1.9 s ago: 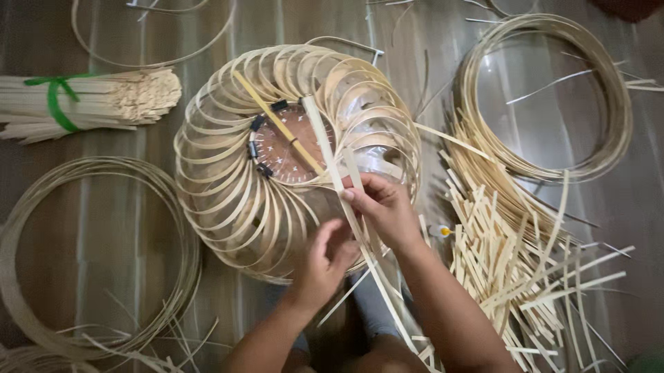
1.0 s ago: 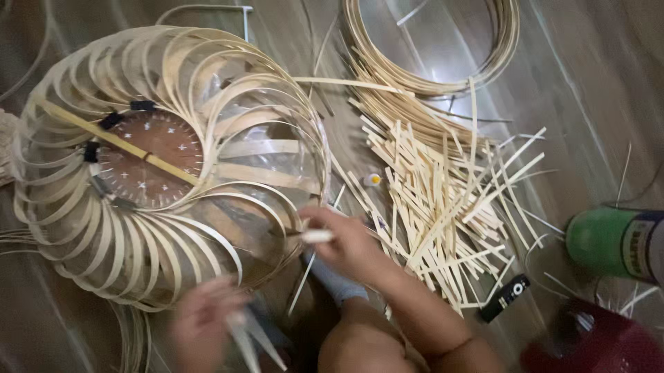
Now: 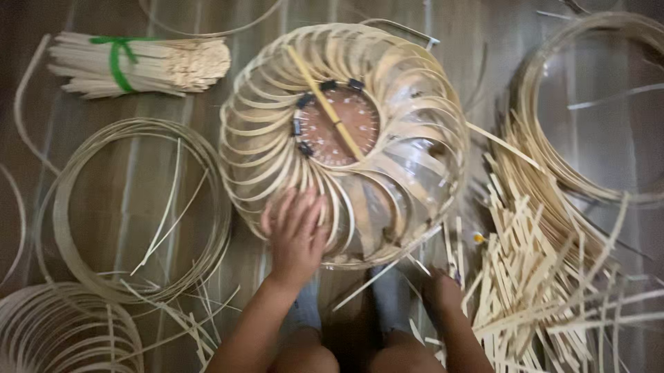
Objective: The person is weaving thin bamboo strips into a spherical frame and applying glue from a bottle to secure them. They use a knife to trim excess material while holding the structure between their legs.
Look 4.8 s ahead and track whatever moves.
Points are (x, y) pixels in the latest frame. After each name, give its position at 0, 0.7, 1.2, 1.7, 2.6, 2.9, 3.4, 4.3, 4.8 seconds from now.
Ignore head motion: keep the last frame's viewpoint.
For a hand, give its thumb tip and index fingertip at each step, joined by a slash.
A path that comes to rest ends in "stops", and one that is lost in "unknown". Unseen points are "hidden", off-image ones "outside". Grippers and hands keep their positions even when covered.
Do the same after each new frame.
thin flat bamboo strip: (423, 269) (463, 288) (376, 211) (364, 209) (369, 203) (369, 192) (349, 202) (355, 189) (393, 211)
left hand: (325, 222)/(320, 196) (337, 219)/(335, 192) (334, 217)/(333, 191) (333, 217)/(330, 192) (330, 214)/(329, 187) (330, 214)/(330, 183) stops
right hand: (427, 278)/(428, 266) (475, 288)/(474, 281) (395, 224)/(384, 205) (384, 217)/(363, 194) (375, 222)/(374, 188) (370, 205)/(371, 186) (360, 209)/(342, 184) (369, 203)/(359, 180) (364, 193)/(357, 179)

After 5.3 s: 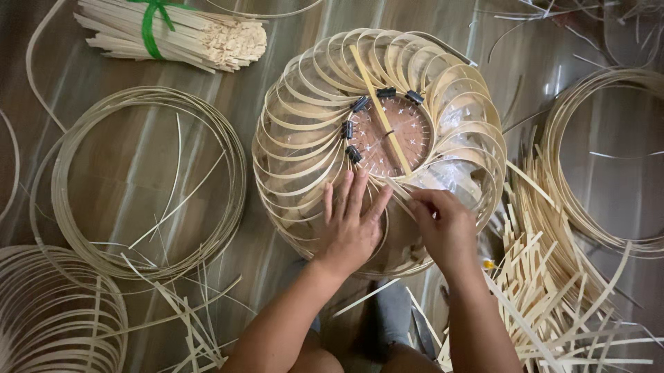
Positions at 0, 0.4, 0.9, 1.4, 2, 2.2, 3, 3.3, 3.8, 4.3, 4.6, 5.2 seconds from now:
thin flat bamboo strip: (456, 243) (445, 245) (416, 244) (416, 277) (420, 265) hidden hidden hidden hidden hidden hidden hidden
thin flat bamboo strip: hidden hidden hidden (628, 356) (389, 210) (386, 210) (403, 228) (409, 229) (411, 231) (415, 217) (438, 211) (455, 240)
left hand: (375, 218)/(389, 185) (378, 218)/(388, 185) (385, 207)/(377, 208) (383, 209)/(374, 214) (381, 215)/(372, 216) (382, 216)/(380, 208) (389, 227)/(391, 193) stops
right hand: (415, 204)/(416, 195) (416, 209)/(415, 207) (395, 225)/(397, 219) outside (392, 256)/(394, 229) (389, 238)/(391, 224) (418, 229)/(408, 209) (411, 235)/(407, 210) (411, 234)/(407, 212) (406, 234)/(417, 207) (436, 218)/(430, 202) (411, 198)/(402, 186)

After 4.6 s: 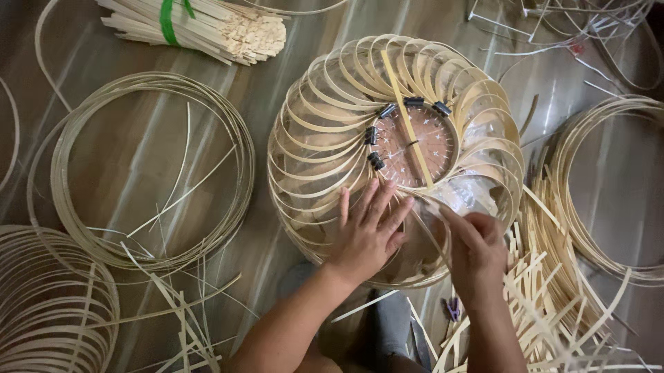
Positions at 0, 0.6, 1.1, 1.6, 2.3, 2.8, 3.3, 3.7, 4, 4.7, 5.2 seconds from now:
small glue bottle with yellow cap: (489, 278) (489, 278) (489, 278) (489, 278) (489, 278) (480, 275) (546, 302) (623, 311) (454, 242) (417, 229) (418, 227)
thin flat bamboo strip: hidden hidden hidden hidden (473, 292) (475, 292) (462, 281) (465, 292) (453, 279) hidden hidden
thin flat bamboo strip: (456, 223) (475, 254) (477, 257) (476, 265) (502, 285) (492, 280) (483, 270) (485, 282) (474, 274) hidden hidden
right hand: (454, 230)/(449, 213) (432, 208)/(424, 195) (424, 205)/(422, 200) (423, 198)/(430, 204) (551, 322)/(549, 318) (459, 272)/(474, 280) (530, 283)/(518, 302) (585, 306)/(603, 301) (444, 253)/(467, 224) (415, 233)/(434, 211) (415, 232)/(436, 211)

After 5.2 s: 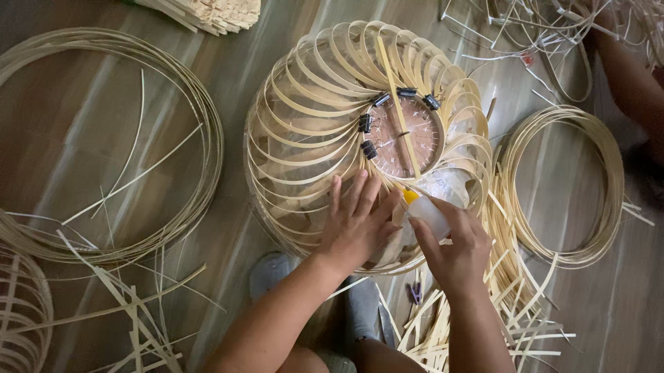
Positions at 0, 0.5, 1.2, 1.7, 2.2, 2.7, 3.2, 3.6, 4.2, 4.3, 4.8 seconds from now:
small glue bottle with yellow cap: (425, 214) (418, 212) (487, 236) (459, 279) (450, 267) stops
thin flat bamboo strip: hidden hidden (428, 270) (392, 253) (391, 261) (405, 256) (425, 256) hidden hidden hidden (426, 237)
thin flat bamboo strip: hidden hidden (443, 256) (413, 250) (410, 251) (428, 247) (441, 245) hidden hidden hidden (436, 226)
left hand: (400, 225)/(397, 190) (399, 224)/(393, 191) (395, 224)/(400, 192) (391, 222)/(395, 187) (393, 223)/(398, 189) (390, 217)/(402, 186) (405, 228)/(419, 193) (399, 227)/(415, 191) stops
right hand: (414, 219)/(435, 200) (404, 215)/(426, 194) (474, 249)/(482, 226) (436, 272)/(448, 268) (433, 270)/(452, 267) (428, 284)/(433, 275) (468, 148)/(489, 124) (436, 103)/(447, 95) (436, 108)/(447, 97) (437, 109)/(451, 98) (451, 85)/(454, 84)

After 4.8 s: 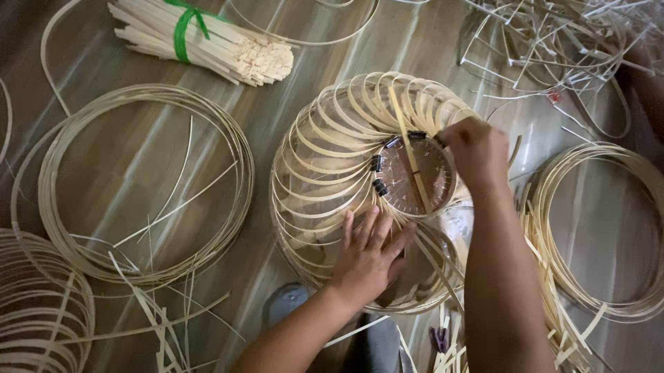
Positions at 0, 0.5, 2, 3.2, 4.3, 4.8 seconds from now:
knife with wooden handle: outside outside outside outside (307, 336) (328, 337)
black binder clip: (440, 140) (414, 197) (418, 207) stops
thin flat bamboo strip: (441, 275) (438, 278) (463, 306) (517, 284) (517, 284) (515, 319)
thin flat bamboo strip: (451, 264) (453, 271) (488, 299) (545, 294) stops
left hand: (405, 261)/(412, 225) (407, 260)/(409, 225) (412, 264)/(417, 230) (335, 297)/(331, 276) (303, 355)/(306, 336) (326, 358)/(339, 345)
right hand: (445, 129)/(448, 129) (419, 198)/(421, 193) (534, 318)/(533, 300) outside (515, 357)/(539, 349) outside

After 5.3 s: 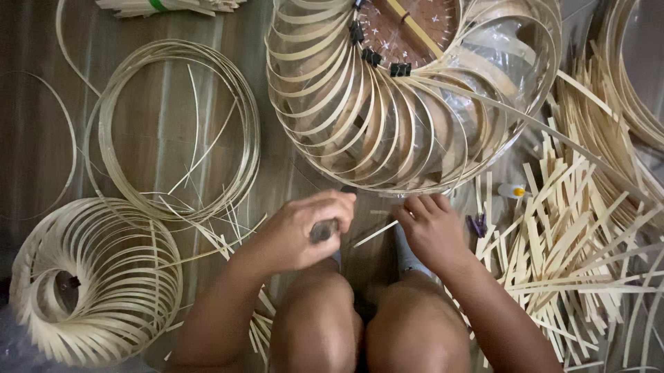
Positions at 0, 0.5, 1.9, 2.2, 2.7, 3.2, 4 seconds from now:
knife with wooden handle: (330, 220) (325, 210) (320, 223) (312, 226) (312, 228) (314, 229) (315, 232)
thin flat bamboo strip: (539, 125) (539, 125) (501, 179) (490, 143) (467, 145) (457, 148) (450, 145)
left hand: (336, 234)/(338, 227) (340, 216)/(340, 203) (344, 253)/(343, 245) (340, 253)/(338, 248) (337, 258)/(338, 249) (342, 255)/(346, 247) (343, 258)/(347, 249)
right hand: (405, 221)/(398, 210) (392, 205)/(386, 197) (448, 278)/(432, 251) (425, 224)/(426, 210) (413, 206)/(413, 195) stops

